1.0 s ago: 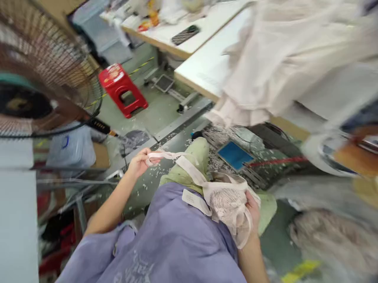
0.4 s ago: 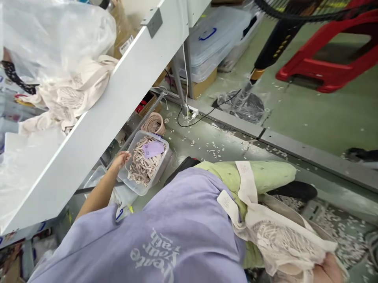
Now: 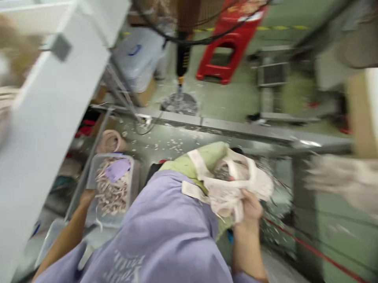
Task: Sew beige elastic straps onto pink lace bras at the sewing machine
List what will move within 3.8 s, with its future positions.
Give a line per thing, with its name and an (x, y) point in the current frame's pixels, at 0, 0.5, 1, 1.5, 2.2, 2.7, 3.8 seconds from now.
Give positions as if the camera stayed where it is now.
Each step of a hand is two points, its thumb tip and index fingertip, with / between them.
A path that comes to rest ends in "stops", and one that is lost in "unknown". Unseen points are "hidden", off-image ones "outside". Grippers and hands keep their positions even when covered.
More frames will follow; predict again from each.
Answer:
pink lace bra: (230, 189) (264, 207) (232, 158) (242, 165) (233, 167) (273, 180) (270, 169)
stack of pink lace bras: (348, 179) (348, 179) (348, 179) (348, 179) (348, 179) outside outside
right hand: (241, 190)/(235, 176) (260, 214)/(251, 200) (218, 188)/(232, 173) (301, 207)/(288, 200) (225, 177)/(242, 169) (284, 227)/(272, 217) (281, 198)/(281, 198)

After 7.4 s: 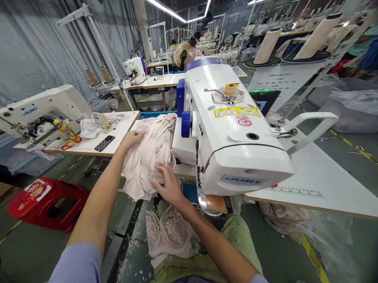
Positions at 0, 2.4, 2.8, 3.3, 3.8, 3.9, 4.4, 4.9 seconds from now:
stack of pink lace bras: (151, 153) (172, 241) (162, 255) (161, 251) (172, 256) (169, 230) stops
pink lace bra: hidden hidden hidden hidden (208, 279) outside (249, 256) (240, 230)
left hand: (147, 134)/(141, 139) (173, 242)/(166, 233) (176, 268)/(174, 242) (177, 281)/(171, 268) (187, 260)/(189, 255) (224, 270)/(227, 256) (227, 237)/(226, 231) (249, 252)/(258, 240)
right hand: (154, 180)/(156, 168) (204, 254)/(207, 249) (176, 244)/(175, 233) (194, 269)/(195, 242) outside outside (244, 183)/(248, 183) (250, 168)/(254, 174)

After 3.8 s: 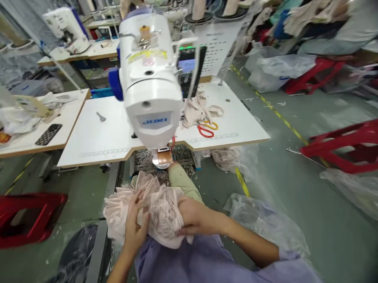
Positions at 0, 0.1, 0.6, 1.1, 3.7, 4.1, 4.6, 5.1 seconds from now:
stack of pink lace bras: (135, 211) (127, 196) stops
pink lace bra: (165, 214) (184, 222) (190, 188) (182, 172) (161, 177) stops
left hand: (150, 209)/(152, 205) (172, 203)/(177, 194) (174, 181)/(177, 178) (186, 184)/(192, 175) (165, 159)/(171, 157) (165, 159)/(171, 156) (164, 159)/(171, 156) (161, 161)/(165, 159)
right hand: (175, 234)/(178, 231) (194, 253)/(191, 252) (189, 140)/(193, 140) (188, 125)/(192, 130) (166, 140)/(171, 142) (167, 140)/(171, 142) (166, 140)/(169, 141) (166, 139)/(168, 138)

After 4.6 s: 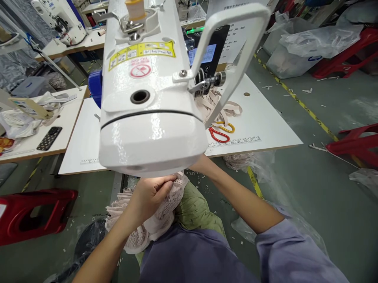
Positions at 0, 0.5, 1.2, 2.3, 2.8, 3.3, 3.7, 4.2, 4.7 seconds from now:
pink lace bra: (165, 206) (171, 204) (174, 205) (166, 203) (166, 199) (170, 200) (171, 198) (178, 197) (177, 200)
left hand: (169, 182)/(177, 177) (165, 184)/(170, 179) (164, 185)/(166, 178) (163, 180)/(169, 176) (163, 180)/(168, 175) (160, 180)/(163, 176) (157, 178)/(158, 174) (162, 176)/(162, 171) (165, 179)/(161, 176)

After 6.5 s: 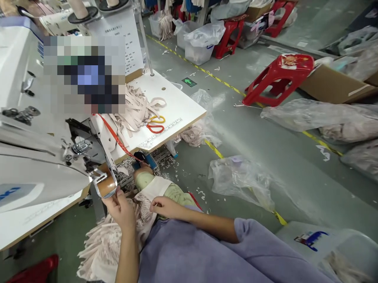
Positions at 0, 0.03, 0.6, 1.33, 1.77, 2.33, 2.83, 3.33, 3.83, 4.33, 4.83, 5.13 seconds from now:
pink lace bra: (146, 204) (146, 206) (142, 214) stops
left hand: (121, 190)/(114, 182) (120, 190)/(113, 183) (121, 211)/(123, 213) (123, 213)/(123, 206) outside unknown
right hand: (151, 210)/(151, 212) (151, 209)/(151, 211) (131, 192)/(132, 198) (126, 204)/(127, 203) (112, 159)/(112, 152) outside outside outside outside outside outside outside

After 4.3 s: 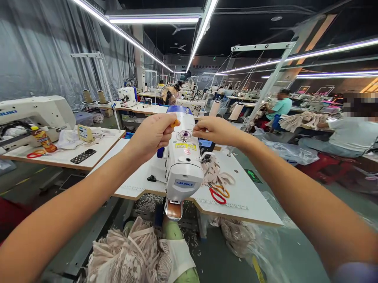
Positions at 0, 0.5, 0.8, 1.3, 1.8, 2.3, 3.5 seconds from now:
orange thread bobbin: (176, 123) (178, 122) (180, 121) hidden hidden hidden (174, 240)
left hand: (183, 111)/(178, 122) (176, 124)/(169, 128) (177, 123)/(173, 128) (183, 127)/(178, 133) (181, 134)/(173, 136) (160, 161)/(156, 167) (172, 230)/(175, 223)
right hand: (185, 131)/(188, 133) (184, 130)/(187, 133) (184, 130)/(187, 133) (185, 130)/(186, 133) (190, 130)/(186, 125) (177, 124)/(179, 122) (174, 241)/(175, 239)

